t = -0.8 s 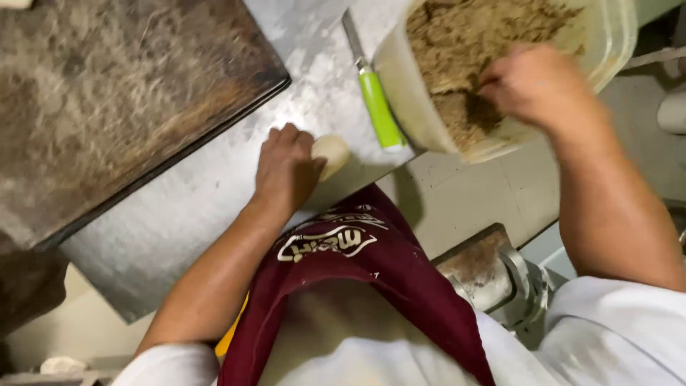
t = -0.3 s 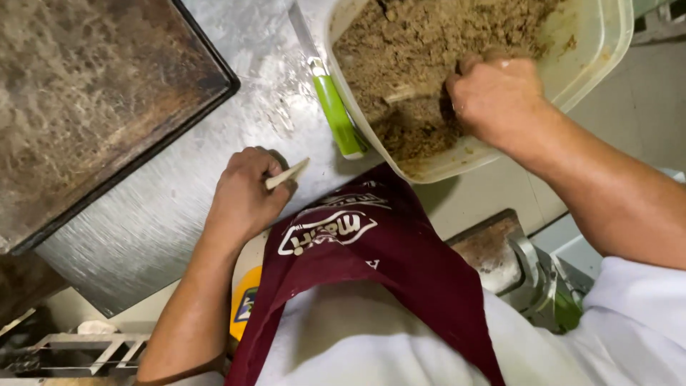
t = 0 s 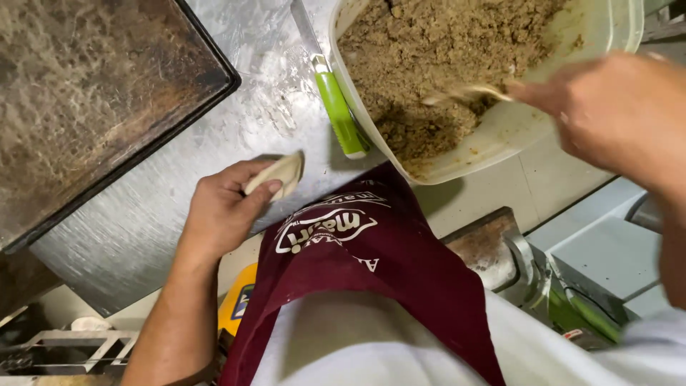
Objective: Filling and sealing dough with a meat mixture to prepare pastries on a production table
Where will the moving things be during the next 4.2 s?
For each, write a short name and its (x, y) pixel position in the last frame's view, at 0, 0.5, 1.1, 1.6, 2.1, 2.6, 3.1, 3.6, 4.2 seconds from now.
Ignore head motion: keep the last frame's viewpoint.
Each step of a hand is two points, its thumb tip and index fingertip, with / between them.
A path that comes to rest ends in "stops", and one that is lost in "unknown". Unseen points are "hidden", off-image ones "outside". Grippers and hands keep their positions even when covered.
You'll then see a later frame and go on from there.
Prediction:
flat round dough wrapper: (275, 177) (282, 167) (320, 126) (434, 62) (405, 49) (406, 74) (258, 167) (199, 187) (295, 198)
metal fork: (472, 92) (465, 125) (448, 76) (496, 84) (529, 44) (473, 91) (445, 94) stops
left hand: (276, 187)/(282, 164) (283, 167)/(282, 151) (325, 137)/(317, 100) (454, 84)/(441, 39) (415, 44)/(409, 22) (384, 41)/(402, 36) (250, 176)/(258, 134) (188, 194)/(193, 166) (272, 190)/(288, 171)
right hand: (565, 108)/(531, 91) (549, 157)/(540, 162) (520, 123)/(503, 106) (524, 135)/(523, 107) (570, 106)/(550, 79) (501, 110)/(493, 90) (273, 157)/(272, 148) (552, 181)/(440, 138) (349, 207)/(335, 191)

